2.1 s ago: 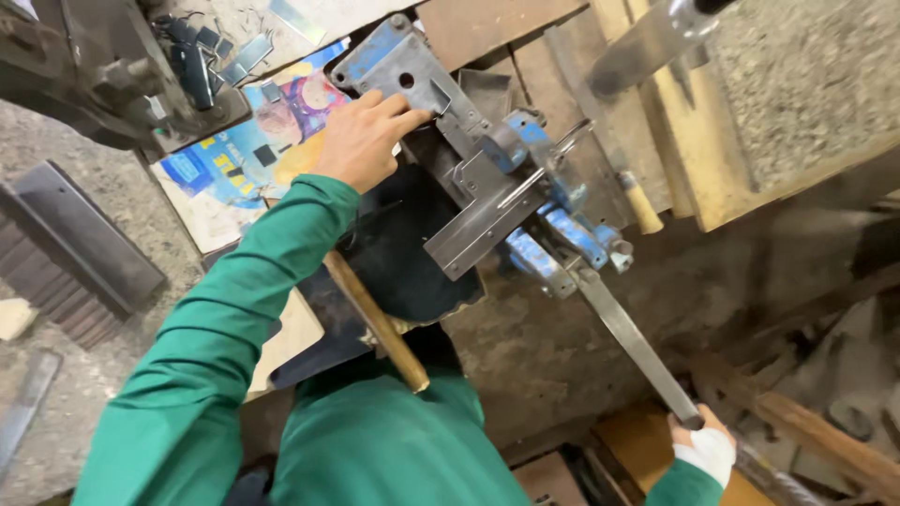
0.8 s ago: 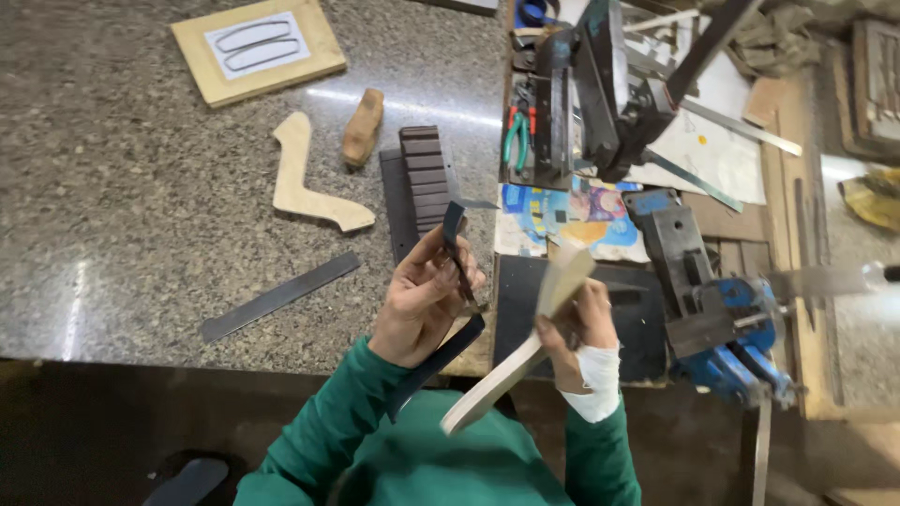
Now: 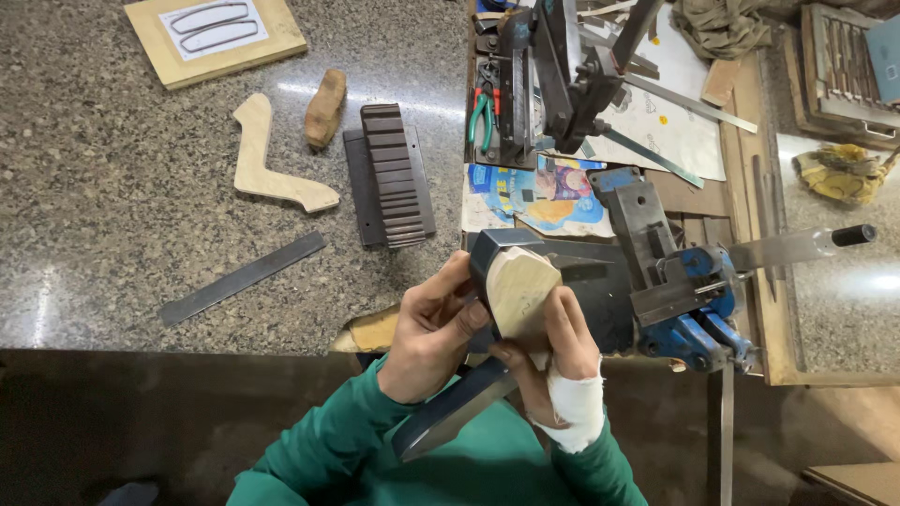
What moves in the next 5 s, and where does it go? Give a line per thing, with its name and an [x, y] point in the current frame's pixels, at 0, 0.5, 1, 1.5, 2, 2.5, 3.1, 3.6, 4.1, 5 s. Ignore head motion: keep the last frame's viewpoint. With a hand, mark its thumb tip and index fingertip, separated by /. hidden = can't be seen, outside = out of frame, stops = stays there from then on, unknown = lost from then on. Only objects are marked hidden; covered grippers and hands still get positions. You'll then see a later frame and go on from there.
bent dark steel strip: [492, 351] [533, 367] [540, 341] [566, 277] [673, 218] [680, 221] [679, 219] [671, 223] [666, 229] [653, 253]
thick L-shaped plywood template: [517, 337] [550, 354] [552, 330] [489, 319] stops
long steel lever of blue bender: [726, 439] [726, 439] [726, 439] [726, 439] [680, 447] [684, 471] [671, 463] [678, 467] [687, 471] [724, 421]
left hand: [483, 312]/[494, 258] [531, 334]/[525, 259] [543, 304]/[546, 262] [592, 251]/[610, 231] [656, 224]/[673, 216] [655, 229]/[674, 222] [655, 228]/[670, 223] [642, 228]/[665, 225] [635, 226]/[665, 229] [675, 234]/[692, 216]
right hand: [498, 341]/[534, 282] [534, 357]/[577, 299] [540, 333]/[568, 294] [565, 314]/[584, 281] [700, 499]/[707, 505] outside outside outside outside [719, 388]/[737, 378]

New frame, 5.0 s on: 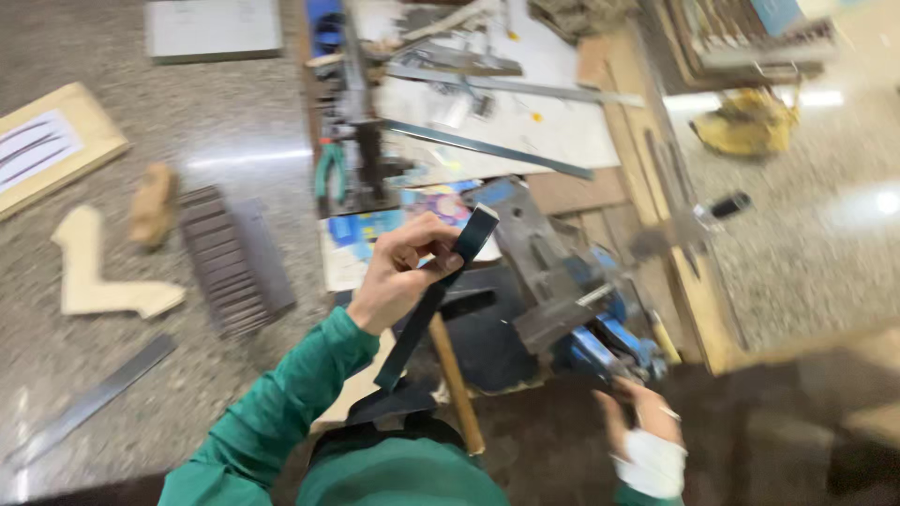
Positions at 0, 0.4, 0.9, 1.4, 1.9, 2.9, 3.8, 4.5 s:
bent dark steel strip: [432, 295] [189, 394] [144, 423] [162, 452] [152, 461] [225, 406] [282, 378] [297, 395]
thick L-shaped plywood template: [359, 379] [354, 359] [302, 404] [214, 424] [247, 423] [302, 405] [331, 395] [316, 407]
left hand: [459, 268]/[465, 248] [144, 338]/[159, 296] [90, 362]/[109, 314] [131, 391]/[151, 333] [147, 410]/[166, 361] [204, 342]/[229, 292] [272, 359]/[288, 282] [299, 397]/[290, 293]
right hand: [602, 400]/[623, 386] [345, 353]/[369, 304] [285, 374]/[300, 335] [159, 432]/[175, 381] [186, 441]/[217, 379] [294, 358]/[310, 308] [326, 334]/[347, 286] [303, 354]/[309, 319]

